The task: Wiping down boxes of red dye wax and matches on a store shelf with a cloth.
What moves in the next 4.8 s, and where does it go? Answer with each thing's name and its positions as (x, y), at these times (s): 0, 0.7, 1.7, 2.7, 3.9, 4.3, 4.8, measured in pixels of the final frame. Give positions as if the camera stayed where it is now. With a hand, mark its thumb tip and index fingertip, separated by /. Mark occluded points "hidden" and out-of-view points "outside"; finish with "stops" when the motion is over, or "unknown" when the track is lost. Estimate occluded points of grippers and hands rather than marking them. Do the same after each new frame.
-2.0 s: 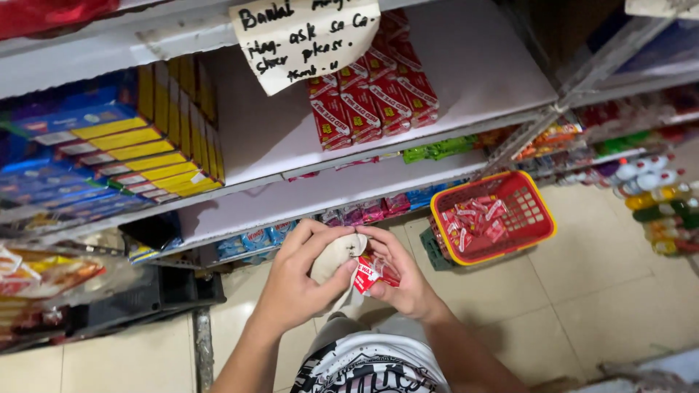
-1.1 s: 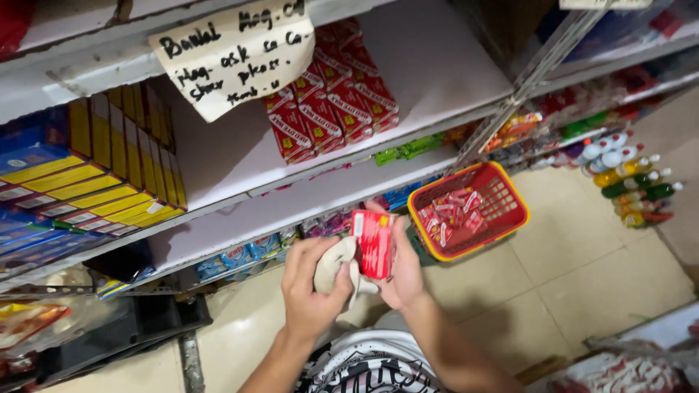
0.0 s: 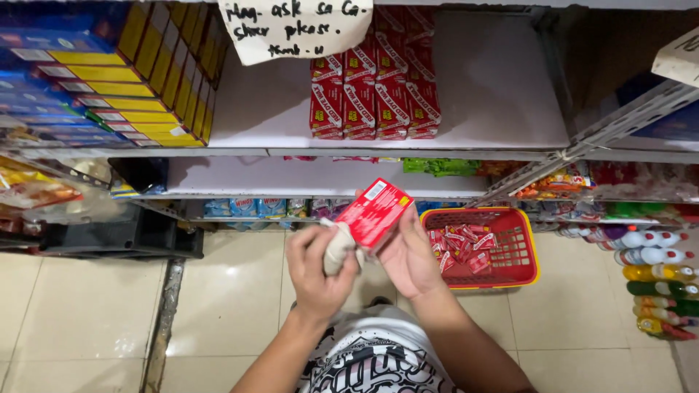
white cloth: (341, 248) (259, 269) (261, 259) (399, 241) (434, 293) (440, 287) (434, 277)
red dye wax box: (375, 214) (313, 243) (285, 229) (440, 46) hidden hidden hidden
left hand: (351, 249)/(333, 229) (267, 261)/(264, 236) (274, 252)/(260, 209) (406, 225)/(394, 204) (440, 280)/(434, 277) (444, 282)/(439, 286) (444, 276)/(433, 271)
right hand: (408, 211)/(390, 188) (344, 229)/(324, 215) (282, 256)/(295, 220) (452, 66)/(450, 50) (457, 269)/(461, 268) (488, 245)/(502, 250) (501, 264)/(504, 254)

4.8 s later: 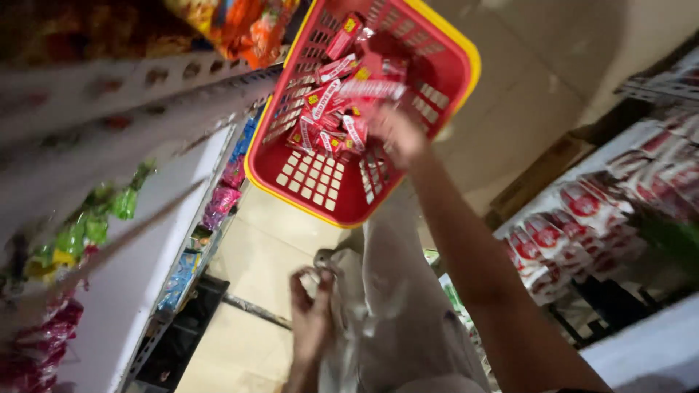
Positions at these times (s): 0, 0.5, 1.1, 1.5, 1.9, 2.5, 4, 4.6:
white cloth: (322, 289) (324, 343) outside outside outside outside outside (513, 378)
red dye wax box: (371, 96) (304, 277) outside outside outside outside outside (541, 391)
left hand: (327, 277)/(319, 272) (350, 361)/(321, 337) outside outside outside outside outside outside/(556, 357)
right hand: (376, 128)/(366, 108) (361, 283)/(328, 281) outside outside outside outside outside outside/(579, 343)

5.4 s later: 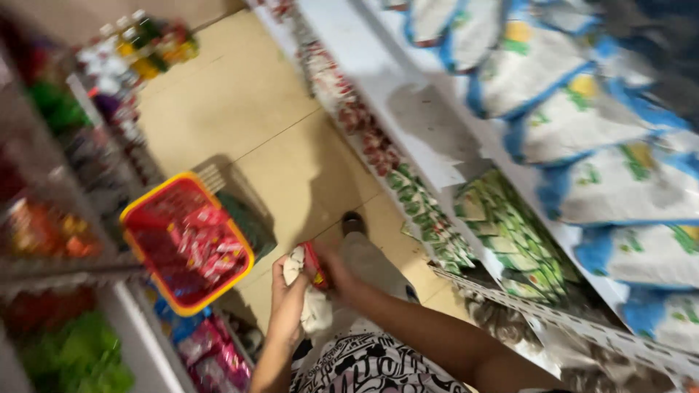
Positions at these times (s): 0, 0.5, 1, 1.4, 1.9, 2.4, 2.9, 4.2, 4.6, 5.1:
white cloth: (306, 293) (266, 324) (264, 269) (218, 297) outside outside outside outside outside outside
red dye wax box: (312, 265) (292, 312) (263, 253) (262, 272) (239, 349) outside outside outside outside outside
left hand: (305, 278)/(297, 257) (260, 307)/(229, 312) (267, 265)/(252, 265) (215, 287)/(192, 303) outside outside outside outside outside outside
right hand: (316, 246)/(302, 261) (268, 292)/(255, 309) (258, 247)/(255, 266) (228, 273)/(234, 283) (196, 356)/(207, 386) outside outside outside outside outside

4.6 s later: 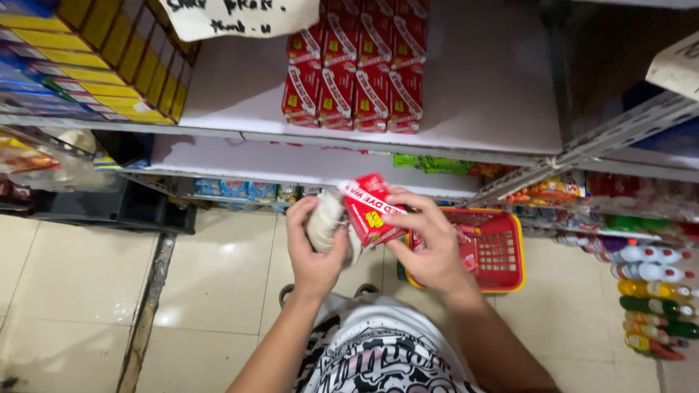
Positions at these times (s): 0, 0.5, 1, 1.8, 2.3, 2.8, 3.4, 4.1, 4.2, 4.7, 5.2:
white cloth: (327, 222) (320, 238) (299, 230) (321, 275) (360, 305) (369, 315) (372, 278) (115, 309) (70, 332) (120, 363) (242, 321)
red dye wax box: (375, 210) (344, 175) (308, 65) (307, 86) stops
red dye wax box: hidden hidden hidden hidden hidden (440, 225) (403, 259) (122, 272) (79, 286) (127, 320) (230, 297)
left hand: (345, 228)/(318, 201) (318, 204)/(312, 170) (297, 201)/(309, 185) (319, 240)/(329, 240) (348, 310)/(354, 323) (372, 295)/(378, 304) (375, 282)/(380, 272) (121, 307)/(105, 288) (111, 327)/(60, 305) (138, 351)/(114, 340) (265, 312)/(245, 296)
right hand: (378, 237)/(380, 216) (338, 212)/(342, 189) (305, 92)/(307, 74) (352, 208)/(354, 196) (424, 257)/(425, 256) (429, 225)/(446, 228) (398, 274)/(417, 257) (139, 284)/(135, 262) (95, 300)/(90, 276) (153, 301)/(137, 331) (241, 278)/(220, 299)

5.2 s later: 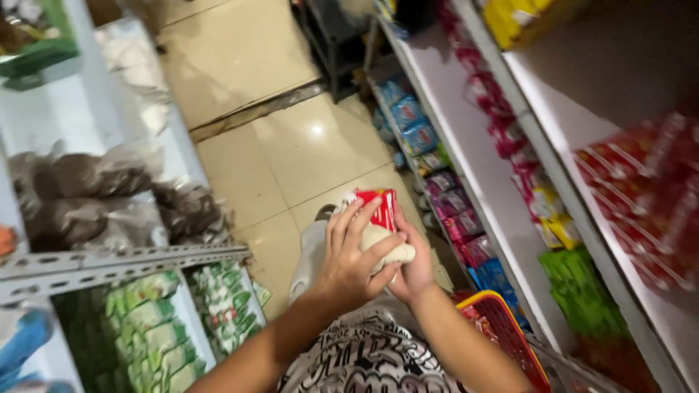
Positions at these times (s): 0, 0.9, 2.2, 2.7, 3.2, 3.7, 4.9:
white cloth: (382, 246) (378, 167) (327, 186) (420, 263) (508, 310) (498, 245) (460, 215)
red dye wax box: (377, 212) (392, 195) (343, 149) (421, 230) (497, 271) (500, 254) (477, 217)
left hand: (403, 261)/(406, 235) (392, 164)/(403, 133) (345, 188)/(333, 148) (431, 275)/(427, 223) (517, 315)/(543, 273) (516, 231)/(541, 192) (450, 228)/(475, 197)
right hand: (400, 211)/(369, 205) (406, 183)/(381, 171) (379, 160)/(357, 147) (447, 250)/(426, 237) (520, 307)/(502, 273) (496, 269)/(507, 245) (472, 224)/(484, 224)

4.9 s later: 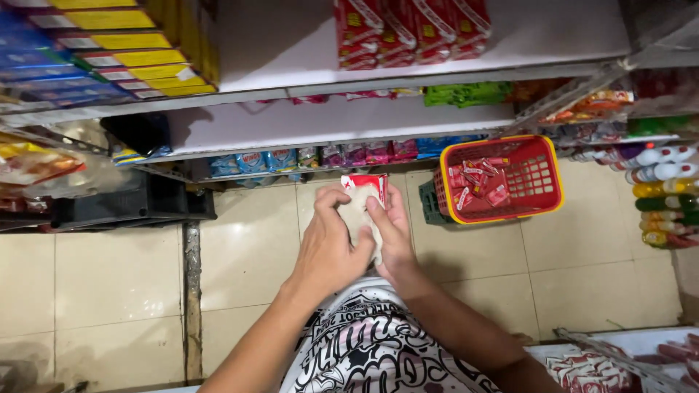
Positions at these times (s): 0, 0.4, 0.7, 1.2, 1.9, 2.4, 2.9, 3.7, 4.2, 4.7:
white cloth: (358, 218) (439, 214) (450, 219) (452, 233) (387, 240) (364, 218) (363, 205) (438, 190) (462, 203) (461, 206)
red dye wax box: (367, 190) (443, 191) (455, 203) (461, 226) (397, 206) (376, 185) (398, 186) (465, 161) (456, 170) (471, 191)
left hand: (366, 231)/(347, 200) (444, 222)/(453, 198) (454, 209)/(456, 186) (441, 218)/(426, 196) (372, 227)/(365, 194) (348, 200)/(354, 166) (346, 181)/(347, 145) (435, 180)/(426, 149) (466, 205)/(470, 174) (462, 205)/(466, 172)
right hand: (371, 201)/(375, 184) (470, 184)/(455, 165) (461, 212)/(445, 201) (475, 223)/(448, 202) (415, 192)/(390, 170) (388, 204)/(369, 161) (429, 191)/(405, 155) (492, 175)/(436, 129) (494, 179)/(418, 168) (477, 179)/(416, 183)

